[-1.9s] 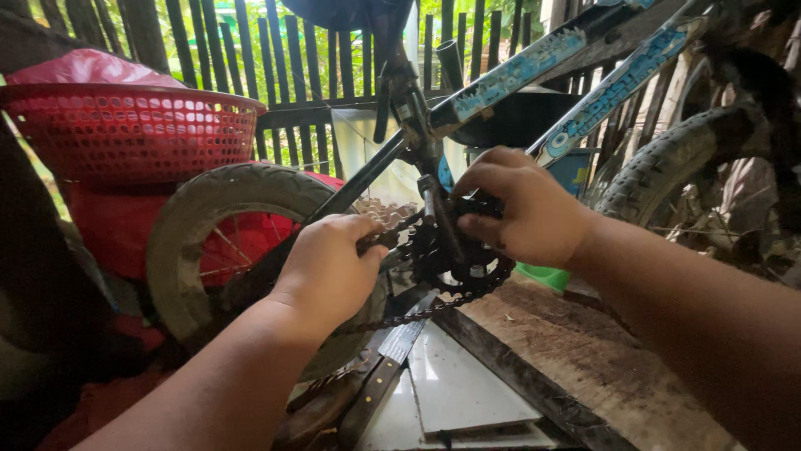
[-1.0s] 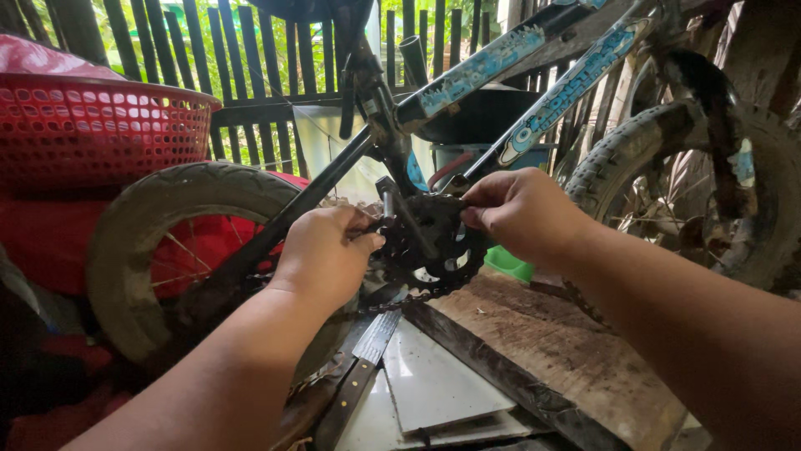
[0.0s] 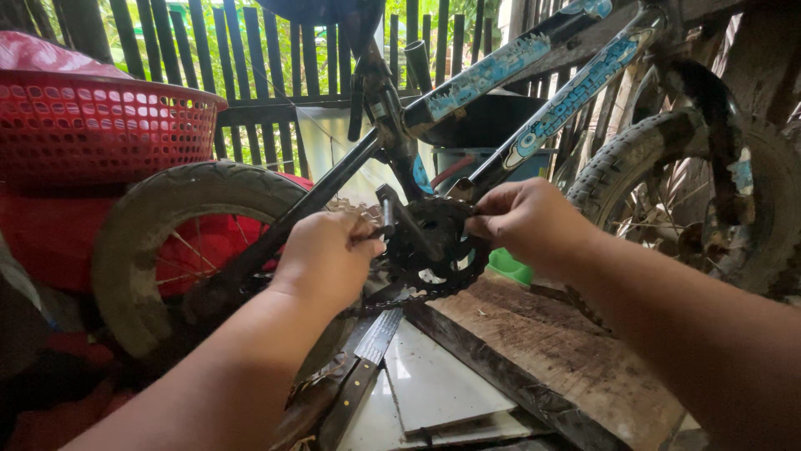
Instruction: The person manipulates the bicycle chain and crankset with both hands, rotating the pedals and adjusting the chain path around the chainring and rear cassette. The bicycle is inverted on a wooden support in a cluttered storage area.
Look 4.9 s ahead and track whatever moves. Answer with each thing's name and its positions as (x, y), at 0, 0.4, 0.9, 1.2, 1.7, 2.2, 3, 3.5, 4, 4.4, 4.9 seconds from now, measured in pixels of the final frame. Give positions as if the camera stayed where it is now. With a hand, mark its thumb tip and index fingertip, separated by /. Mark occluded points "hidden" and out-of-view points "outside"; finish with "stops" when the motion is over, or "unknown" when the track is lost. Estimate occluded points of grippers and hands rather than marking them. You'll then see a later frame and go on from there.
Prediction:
bicycle chain: (400, 302) (395, 304) (394, 306) (395, 311) (393, 315) (391, 316) (410, 316) (414, 306) (421, 311) (364, 328) (333, 326)
black crankset with chainring: (437, 246) (434, 243) (436, 244) (435, 244) (436, 243) (433, 243) (444, 244) (446, 248) (456, 248) (425, 256) (416, 255)
left hand: (380, 246)/(367, 233) (363, 219)/(359, 210) (370, 232)/(362, 224) (379, 229)/(376, 219) (372, 231)/(366, 214) (366, 217)/(359, 210) (426, 191)/(412, 214) (401, 207)/(406, 217) (395, 195)/(399, 211) (292, 244)/(298, 249) (197, 322)/(191, 309)
right hand: (471, 224)/(464, 224) (468, 225)/(466, 220) (471, 211)/(466, 205) (474, 215)/(467, 213) (479, 218)/(476, 218) (480, 233)/(480, 233) (488, 242)/(479, 242) (491, 245)/(479, 239) (504, 225)/(493, 223) (428, 244)/(431, 223) (415, 241)/(419, 228)

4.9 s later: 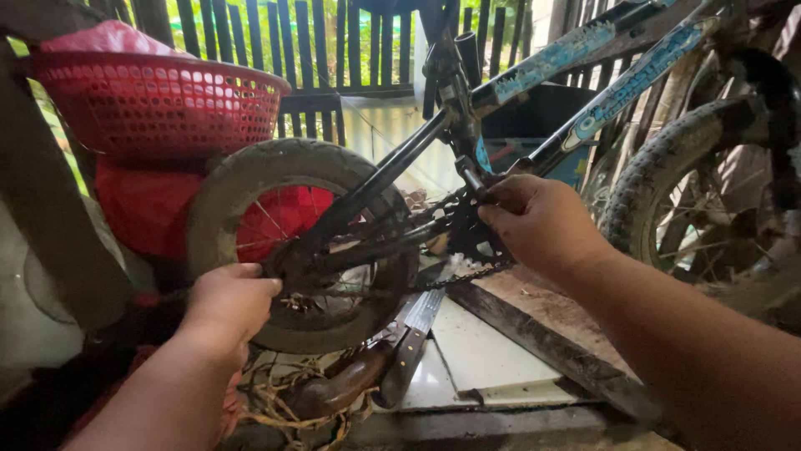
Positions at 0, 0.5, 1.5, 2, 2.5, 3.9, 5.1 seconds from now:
bicycle chain: (400, 289) (398, 291) (359, 290) (340, 294) (339, 298) (344, 290) (342, 292)
left hand: (276, 284)/(268, 275) (280, 274)/(280, 271) (282, 271)/(286, 277) (287, 278)/(289, 280) (291, 282)/(290, 281) (279, 265)/(277, 270) (305, 299)/(290, 291)
right hand: (483, 212)/(483, 202) (475, 221)/(488, 209) (388, 314)/(378, 284) (362, 356)/(354, 289) (362, 360)/(347, 291) (368, 297)/(365, 283) (362, 346)/(354, 285)

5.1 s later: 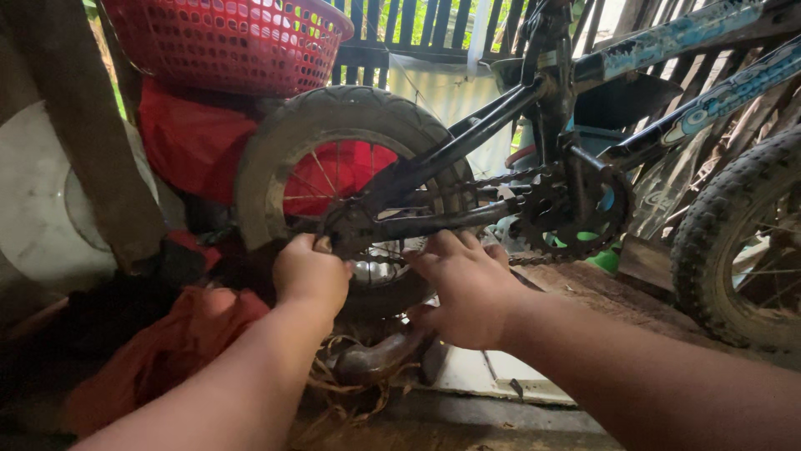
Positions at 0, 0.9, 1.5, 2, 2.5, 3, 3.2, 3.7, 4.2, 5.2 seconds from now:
left hand: (346, 262)/(331, 251) (357, 253)/(342, 245) (344, 254)/(332, 248) (332, 248)/(322, 237) (327, 236)/(322, 227) (323, 222)/(318, 207) (323, 217)/(326, 206) (331, 198)/(328, 198) (326, 206)/(328, 209) (327, 231)/(327, 228)
right hand: (415, 321)/(407, 255) (413, 328)/(401, 259) (415, 313)/(398, 258) (411, 310)/(392, 251) (422, 309)/(402, 255) (424, 316)/(401, 258) (414, 315)/(398, 258) (408, 315)/(387, 255) (408, 320)/(391, 256) (394, 353)/(374, 275)

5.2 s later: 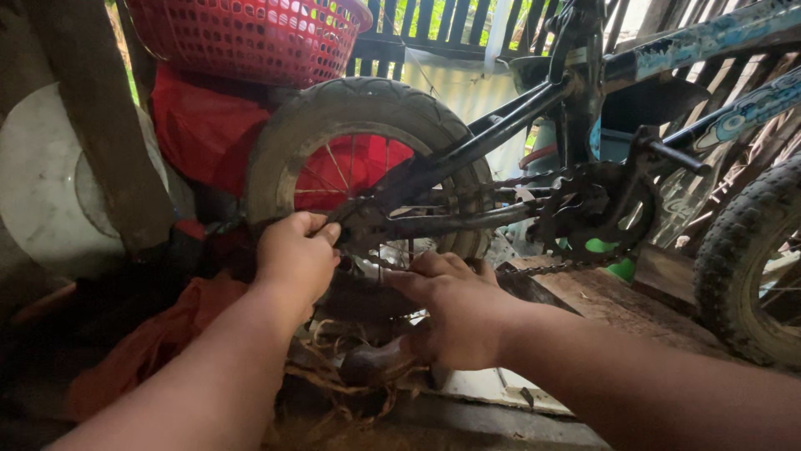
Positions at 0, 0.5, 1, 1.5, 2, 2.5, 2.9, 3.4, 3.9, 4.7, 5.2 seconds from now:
bicycle chain: (388, 266) (382, 257) (393, 256) (402, 256) (406, 259) (407, 258) (400, 259) (402, 252) (388, 255) (381, 260) (433, 269)
left hand: (339, 228)/(338, 225) (337, 224)/(336, 218) (335, 210)/(335, 202) (336, 202)/(336, 198) (333, 209)/(334, 200) (335, 219)/(330, 221) (337, 224)/(340, 226) (337, 227)/(335, 221) (336, 226)/(340, 227) (338, 236)/(332, 226) (316, 176)/(318, 177)
right hand: (405, 356)/(385, 275) (410, 302)/(395, 264) (414, 271)/(405, 250) (434, 269)/(414, 217) (438, 284)/(412, 214) (433, 294)/(411, 223) (426, 288)/(403, 219) (437, 296)/(416, 245) (414, 333)/(394, 247) (413, 347)/(391, 258) (450, 310)/(428, 256)

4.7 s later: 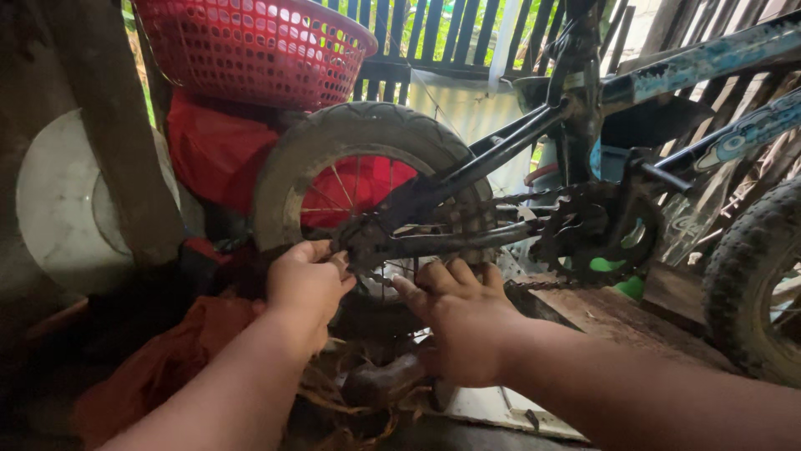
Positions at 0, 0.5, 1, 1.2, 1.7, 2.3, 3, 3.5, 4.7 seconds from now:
bicycle chain: (386, 281) (435, 293) (435, 293) (435, 293) (435, 293) (530, 299) (547, 290) (534, 296) (537, 288)
left hand: (344, 254)/(339, 244) (324, 198)/(326, 198) (389, 155)/(401, 168) (439, 155)/(432, 182) (528, 180)/(509, 165) (512, 163)/(495, 141) (499, 160)/(487, 132) (510, 159)/(496, 133) (530, 135)/(510, 111)
right hand: (417, 368)/(396, 278) (453, 331)/(432, 277) (514, 279)/(498, 236) (542, 265)/(525, 222) (734, 183)/(722, 163) (631, 206)/(620, 196) (651, 219)/(641, 210) (651, 222)/(638, 218) (654, 177)/(646, 173)

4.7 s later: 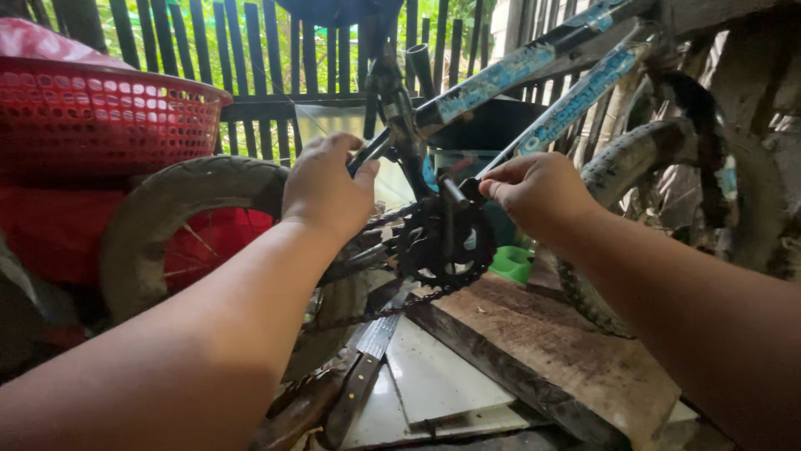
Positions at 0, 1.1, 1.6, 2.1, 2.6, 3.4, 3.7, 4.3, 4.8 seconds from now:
right hand: (485, 186)/(482, 182) (485, 185)/(470, 173) (515, 193)/(465, 185) (509, 205)/(476, 157) (478, 231)/(491, 191) (463, 202)/(461, 193) (477, 208)/(478, 184) (474, 210)/(474, 191) (486, 233)/(483, 233)

